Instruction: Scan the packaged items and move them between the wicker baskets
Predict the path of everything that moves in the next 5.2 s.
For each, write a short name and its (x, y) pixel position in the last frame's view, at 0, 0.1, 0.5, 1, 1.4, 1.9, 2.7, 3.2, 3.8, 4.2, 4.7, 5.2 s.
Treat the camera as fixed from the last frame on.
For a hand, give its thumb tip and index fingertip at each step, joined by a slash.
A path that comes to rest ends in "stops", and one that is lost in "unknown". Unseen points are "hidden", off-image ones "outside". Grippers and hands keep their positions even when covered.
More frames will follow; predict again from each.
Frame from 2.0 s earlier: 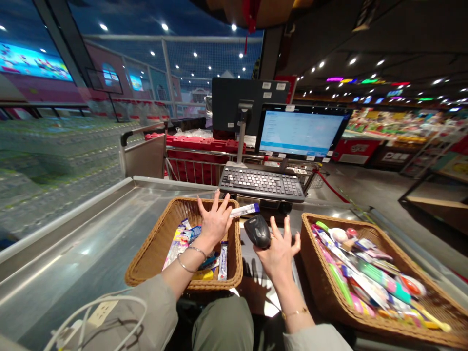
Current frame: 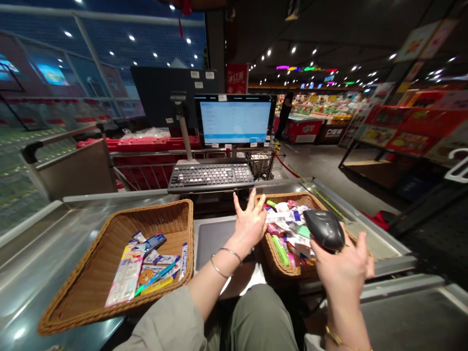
black handheld barcode scanner: (324, 229) (329, 231) (343, 235) (312, 229) (276, 217) (229, 210) (212, 222) stops
white and blue candy stick pack: (278, 218) (284, 222) (304, 231) (304, 231) hidden hidden hidden hidden hidden hidden hidden hidden
white and blue candy stick pack: (184, 260) (184, 260) (184, 260) (184, 260) (184, 260) (184, 260) (184, 260) (184, 260) (172, 245) (171, 246) (177, 238) (177, 246)
left hand: (267, 220)/(268, 215) (272, 221)/(273, 218) (290, 224)/(296, 215) (276, 230)/(268, 203) (240, 225)/(231, 201) (188, 221)/(185, 206) (179, 253)/(183, 243) (181, 270)/(189, 264) (166, 247)/(164, 251) (165, 242)/(168, 236) (173, 249)/(178, 254) (174, 235)/(173, 240)

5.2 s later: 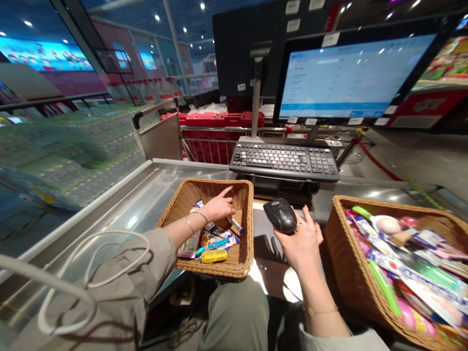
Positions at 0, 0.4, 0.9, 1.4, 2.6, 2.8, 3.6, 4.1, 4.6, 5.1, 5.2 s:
black handheld barcode scanner: (280, 215) (279, 215) (280, 216) (278, 215) (279, 215) (278, 216) (276, 218) (275, 219) (289, 220) (345, 236) (374, 244)
white and blue candy stick pack: (234, 223) (229, 222) (230, 221) (230, 203) (262, 193) (263, 194) (264, 195) (264, 194) (269, 195) (319, 196) (338, 202)
left hand: (230, 210)/(228, 215) (223, 222)/(224, 214) (222, 225)/(220, 223) (219, 204)/(221, 203) (251, 199)/(250, 196) (251, 200)/(250, 197) (252, 200)/(252, 196) (252, 200)/(252, 196) (256, 200)/(255, 197) (299, 200)/(297, 195) (316, 204)/(313, 198)
right hand: (276, 225)/(280, 215) (276, 227)/(279, 216) (277, 227)/(280, 216) (275, 227)/(278, 217) (279, 226)/(281, 219) (278, 227)/(280, 219) (276, 229)/(275, 219) (277, 231)/(277, 221) (289, 232)/(295, 218) (339, 247)/(353, 233) (360, 251)/(396, 236)

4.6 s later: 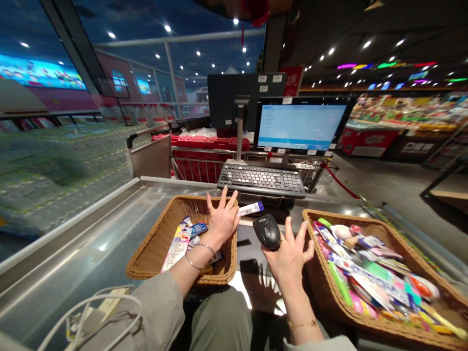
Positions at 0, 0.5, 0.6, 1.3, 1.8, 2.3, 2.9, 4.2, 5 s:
black handheld barcode scanner: (267, 231) (306, 239) (324, 243) (455, 286) (396, 265) (307, 229) (263, 223) (262, 229) (263, 229)
white and blue candy stick pack: (250, 209) (286, 208) (299, 212) (369, 261) (369, 261) hidden hidden hidden hidden
left hand: (240, 214)/(239, 212) (273, 213)/(272, 208) (286, 215)/(284, 210) (351, 244)/(354, 242) (315, 238)/(325, 226) (253, 225)/(260, 213) (210, 225)/(218, 217) (213, 236)/(212, 239) (205, 223)/(199, 230)
right hand: (268, 241)/(272, 229) (302, 248)/(312, 237) (315, 249)/(337, 236) (425, 280)/outside (378, 267)/(410, 261) (299, 237)/(315, 221) (260, 232)/(268, 217) (260, 237)/(266, 226) (260, 238)/(265, 227)

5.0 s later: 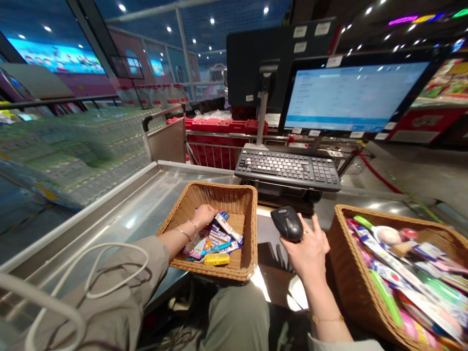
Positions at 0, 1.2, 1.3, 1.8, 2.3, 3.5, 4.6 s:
black handheld barcode scanner: (287, 223) (288, 224) (289, 224) (291, 225) (293, 224) (294, 225) (299, 226)
long white and purple candy pack: (228, 228) (231, 217) (232, 210) (233, 194) (261, 191) (298, 206) (302, 207)
left hand: (221, 211)/(215, 217) (215, 210)/(219, 209) (215, 204)/(219, 203) (215, 192)/(219, 188) (238, 191)/(238, 188) (270, 202)/(270, 198) (273, 206)/(273, 202)
right hand: (283, 233)/(289, 221) (287, 234)/(290, 223) (287, 235)/(290, 224) (290, 236)/(295, 222) (290, 236)/(295, 224) (289, 236)/(296, 225) (294, 236)/(302, 223)

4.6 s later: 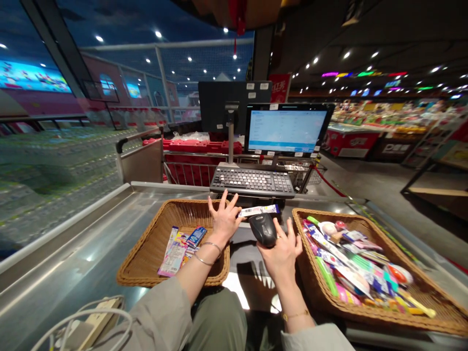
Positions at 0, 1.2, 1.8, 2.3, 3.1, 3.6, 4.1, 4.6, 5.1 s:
black handheld barcode scanner: (263, 229) (388, 245) (357, 234) (283, 216) (255, 220) stops
long white and purple candy pack: (259, 211) (346, 228) (341, 226) stops
blue and red candy pack: (196, 237) (196, 237) (196, 237) (197, 236) (199, 234) (197, 233) (200, 235) (198, 234) (203, 222)
left hand: (243, 215)/(243, 212) (324, 227)/(322, 223) (296, 222)/(298, 210) (221, 211)/(223, 204) (203, 247)/(203, 234) (202, 240)/(191, 237) (199, 245)/(195, 239) (194, 238)/(190, 235) (198, 225)/(196, 222)
right hand: (260, 238)/(266, 226) (372, 249)/(387, 250) (342, 238)/(355, 239) (276, 224)/(286, 218) (251, 228)/(259, 218) (254, 230)/(261, 220) stops

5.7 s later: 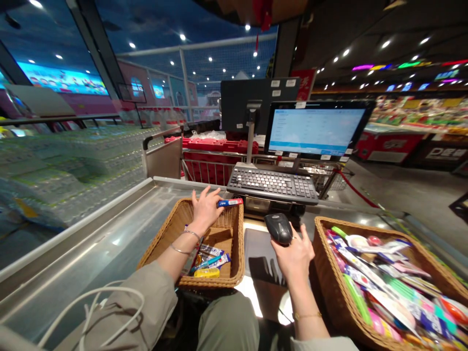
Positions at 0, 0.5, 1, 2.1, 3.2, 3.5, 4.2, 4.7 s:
black handheld barcode scanner: (279, 228) (278, 228) (276, 230) (272, 231) (286, 232) (304, 234) (409, 272) outside
blue and red candy pack: (230, 203) (247, 207) (257, 208) (257, 209) (263, 209) (279, 211) (348, 240) (398, 282)
left hand: (222, 206)/(223, 203) (237, 208)/(240, 204) (245, 209)/(249, 205) (245, 210)/(249, 205) (251, 211)/(255, 205) (265, 212)/(268, 206) (323, 236)/(328, 230) (364, 273)/(378, 269)
right hand: (274, 237)/(283, 226) (274, 236)/(282, 227) (273, 236)/(281, 226) (270, 240)/(274, 232) (283, 241)/(287, 234) (299, 243)/(309, 230) (386, 275)/(415, 276) outside

